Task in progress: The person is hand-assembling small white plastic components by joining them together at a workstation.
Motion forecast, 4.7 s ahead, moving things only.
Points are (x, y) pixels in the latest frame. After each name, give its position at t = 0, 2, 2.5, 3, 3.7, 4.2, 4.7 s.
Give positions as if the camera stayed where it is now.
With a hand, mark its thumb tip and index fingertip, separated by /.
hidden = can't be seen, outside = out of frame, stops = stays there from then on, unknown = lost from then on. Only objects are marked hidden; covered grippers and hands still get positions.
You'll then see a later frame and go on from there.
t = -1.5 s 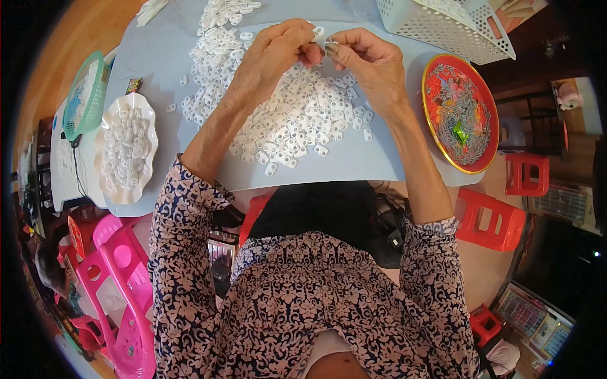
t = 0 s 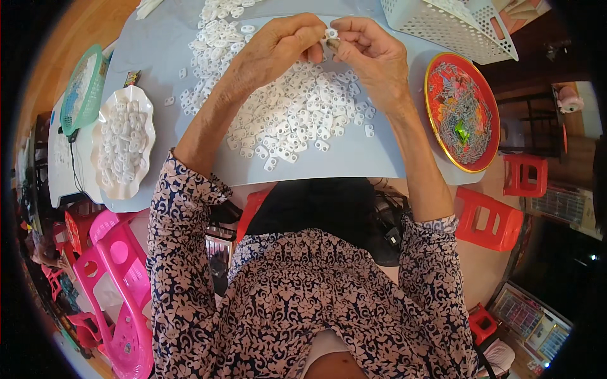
left hand: (321, 29)/(323, 44) (318, 33)/(313, 53) (318, 32)/(320, 49) (317, 37)/(313, 49) (320, 39)/(316, 52) stops
right hand: (334, 47)/(332, 28) (334, 47)/(331, 27) (323, 54)/(326, 30) (324, 56)/(326, 36) (322, 54)/(327, 40) (327, 55)/(330, 46) (337, 40)/(331, 36)

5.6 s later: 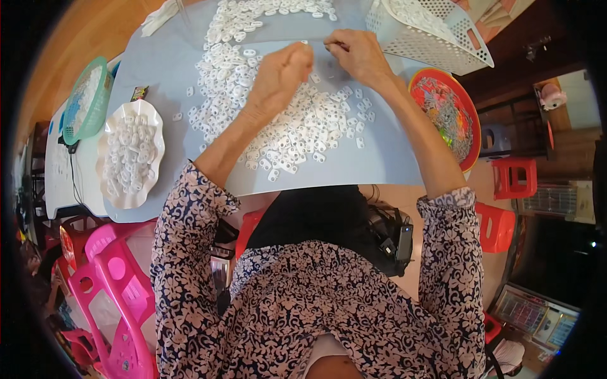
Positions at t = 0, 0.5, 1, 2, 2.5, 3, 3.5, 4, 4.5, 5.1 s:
left hand: (302, 52)/(305, 69) (291, 40)/(302, 56) (284, 35)/(293, 55) (297, 49)/(300, 57) (303, 53)/(308, 61) (299, 45)/(307, 56) (293, 44)/(299, 54) (295, 47)/(302, 57) (298, 47)/(307, 54) (301, 49)/(310, 56)
right hand: (331, 44)/(328, 42) (306, 50)/(307, 48) (309, 51)/(310, 53) (317, 53)/(314, 49) (317, 51)/(313, 49) (322, 48)/(316, 42) (340, 55)/(339, 51) (333, 60)/(335, 60) (328, 64)/(327, 62) (322, 64)/(320, 65)

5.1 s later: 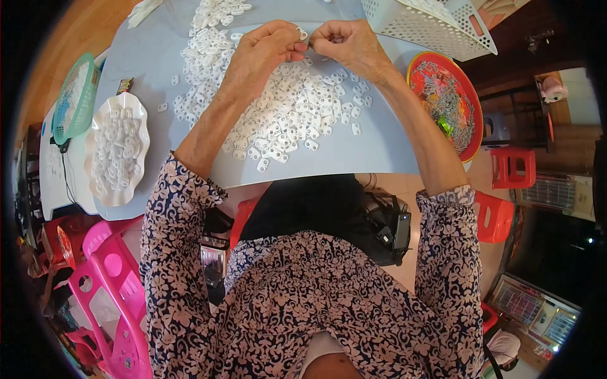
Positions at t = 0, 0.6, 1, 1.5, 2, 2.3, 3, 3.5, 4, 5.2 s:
white plastic two-hole insert: (302, 33) (301, 33) (309, 38) (296, 27) (300, 29) (302, 33) (304, 34) (314, 48) stops
left hand: (294, 30)/(304, 37) (292, 31)/(303, 37) (298, 36)/(306, 41) (284, 26)/(296, 31) (290, 28)/(300, 33) (291, 32)/(301, 36) (293, 33)/(303, 38) (309, 48)/(314, 53) (310, 49)/(315, 56) (314, 51)/(320, 54)
right hand: (317, 46)/(316, 46) (322, 35)/(322, 43) (318, 37)/(319, 44) (328, 46)/(330, 49) (328, 64)/(325, 62) (330, 68)/(326, 66) (330, 53)/(329, 49) (325, 45)/(321, 34) (325, 44)/(323, 32) (327, 42)/(322, 45)

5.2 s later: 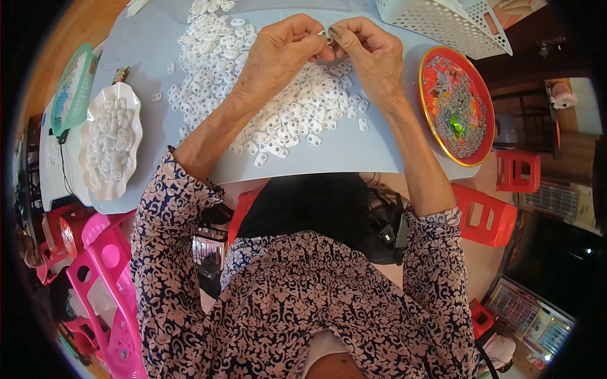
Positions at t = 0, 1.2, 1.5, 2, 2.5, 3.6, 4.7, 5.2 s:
white plastic two-hole housing: hidden hidden hidden (267, 18) hidden hidden (313, 30) (318, 36)
left hand: (324, 40)/(330, 43) (254, 2)/(259, 2) (233, 12)/(236, 4) (266, 23)/(258, 22) (324, 35)/(333, 51) (313, 36)/(320, 35) (303, 28)/(310, 43) (311, 28)/(317, 48)
right hand: (338, 31)/(332, 34) (340, 39)/(336, 37) (337, 40)/(332, 36) (332, 46)/(327, 42) (347, 34)/(336, 32) (347, 32)/(335, 29) (328, 44)/(324, 29) (331, 42)/(329, 25)

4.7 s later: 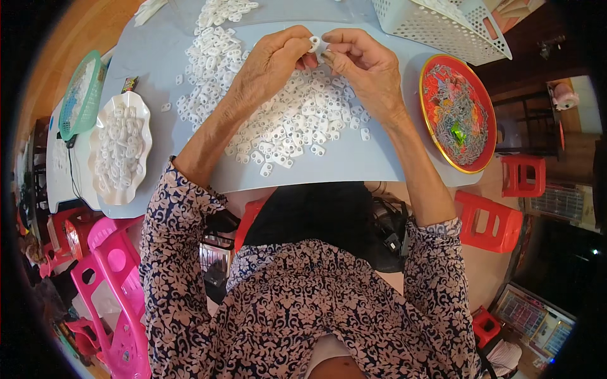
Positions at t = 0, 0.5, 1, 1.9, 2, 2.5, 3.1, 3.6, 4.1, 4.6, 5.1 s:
white plastic two-hole housing: (314, 42) (319, 47) (323, 55) (317, 54) (317, 55) (324, 58) (327, 60) (330, 52) hidden hidden hidden
left hand: (304, 40)/(311, 55) (312, 40)/(318, 59) (310, 43)/(307, 62) (312, 41)/(313, 58) (311, 41)/(311, 58) (315, 43)/(310, 63) (316, 49)/(311, 69) (316, 48)/(312, 66) (289, 29)/(295, 49) (288, 30)/(297, 49) (299, 39)/(303, 55)
right hand: (329, 55)/(325, 40) (332, 52)/(329, 36) (318, 67)/(319, 42) (328, 58)/(325, 37) (328, 58)/(324, 39) (317, 66)/(322, 46) (318, 69)/(327, 57) (328, 58)/(322, 49) outside (348, 76)/(339, 70) (345, 83)/(342, 81)

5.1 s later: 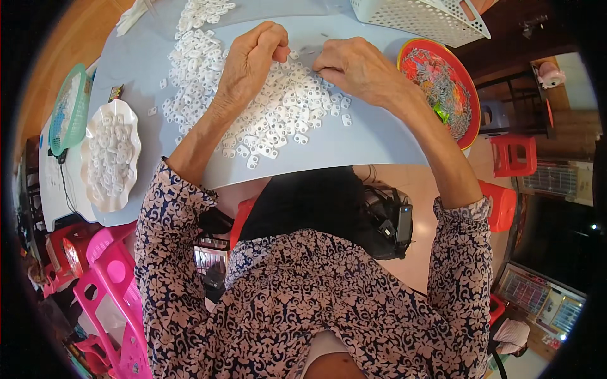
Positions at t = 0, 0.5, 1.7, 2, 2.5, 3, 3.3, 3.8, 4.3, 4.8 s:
white plastic two-hole insert: hidden hidden hidden hidden (298, 57) (292, 56) (304, 58) (308, 56) stops
left hand: (278, 33)/(282, 48) (278, 32)/(281, 49) (284, 34)/(297, 48) (284, 35)/(299, 50) (288, 40)/(286, 36) (290, 61)/(287, 57) (296, 65)/(298, 56) (301, 57)/(302, 57) stops
right hand: (326, 72)/(322, 70) (329, 70)/(330, 67) (301, 38)/(293, 30) (300, 37)/(294, 34) (332, 17)/(332, 28) (322, 29)/(328, 40) (324, 38)/(325, 45) (316, 50)/(311, 53) (314, 47)/(311, 55) (311, 49)/(314, 60)

